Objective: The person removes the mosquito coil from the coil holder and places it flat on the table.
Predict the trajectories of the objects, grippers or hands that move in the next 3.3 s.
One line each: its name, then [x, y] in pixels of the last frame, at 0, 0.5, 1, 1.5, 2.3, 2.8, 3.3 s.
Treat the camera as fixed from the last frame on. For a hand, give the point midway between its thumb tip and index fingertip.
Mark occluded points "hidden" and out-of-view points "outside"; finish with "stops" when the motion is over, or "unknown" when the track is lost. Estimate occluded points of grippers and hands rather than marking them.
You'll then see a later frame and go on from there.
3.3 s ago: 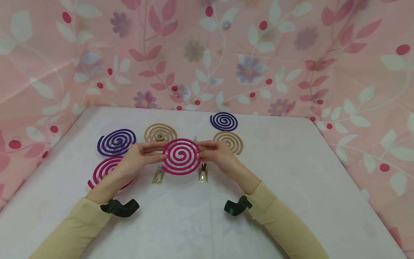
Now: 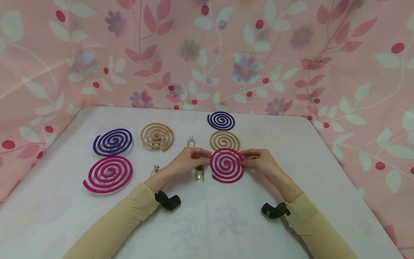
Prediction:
left hand: [209, 159] [210, 161] [210, 162] [209, 161] [208, 160] [184, 135] [150, 118]
right hand: [240, 159] [241, 159] [241, 159] [241, 159] [242, 156] [229, 141] [197, 122]

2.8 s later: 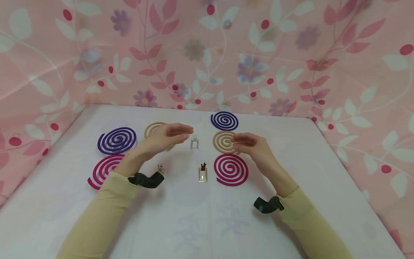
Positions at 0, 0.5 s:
left hand: [188, 134] [155, 117]
right hand: [233, 141] [201, 122]

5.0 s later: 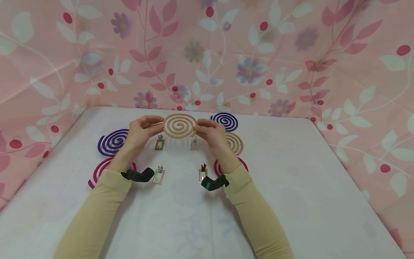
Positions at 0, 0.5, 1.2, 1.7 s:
beige mosquito coil: [180, 125] [189, 123] [206, 118] [221, 115]
left hand: [160, 122] [170, 124] [190, 118] [207, 114]
right hand: [195, 124] [205, 120] [222, 115] [237, 114]

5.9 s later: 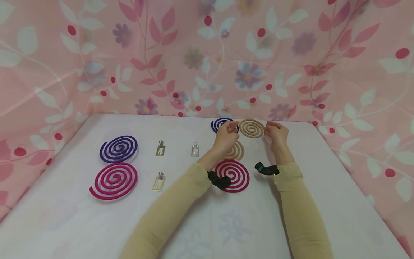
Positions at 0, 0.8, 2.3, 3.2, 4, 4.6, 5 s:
left hand: [237, 130] [222, 135] [139, 135] [100, 150] [96, 171] stops
right hand: [266, 124] [244, 116] [177, 132] [136, 152] [127, 172] [127, 178] [127, 178]

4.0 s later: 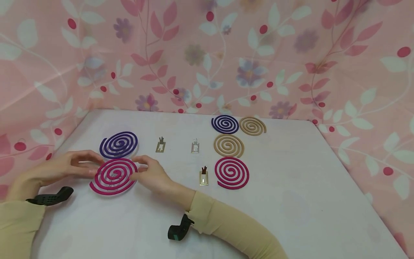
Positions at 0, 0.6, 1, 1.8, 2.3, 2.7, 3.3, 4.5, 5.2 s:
pink mosquito coil: [115, 176] [114, 177] [114, 176] [113, 175] [115, 170] [119, 165] [127, 158] [136, 152] [143, 148]
left hand: [96, 168] [98, 169] [97, 168] [96, 168] [98, 164] [101, 159] [108, 152] [117, 148] [123, 146]
right hand: [127, 169] [127, 175] [128, 175] [128, 173] [129, 169] [134, 163] [142, 155] [153, 147] [159, 141]

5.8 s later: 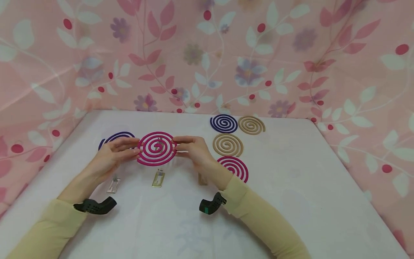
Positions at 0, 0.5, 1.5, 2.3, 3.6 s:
pink mosquito coil: [157, 148] [173, 149] [196, 148] [212, 146] [235, 137]
left hand: [137, 146] [154, 146] [177, 145] [193, 142] [218, 133]
right hand: [172, 142] [189, 143] [212, 142] [227, 139] [250, 130]

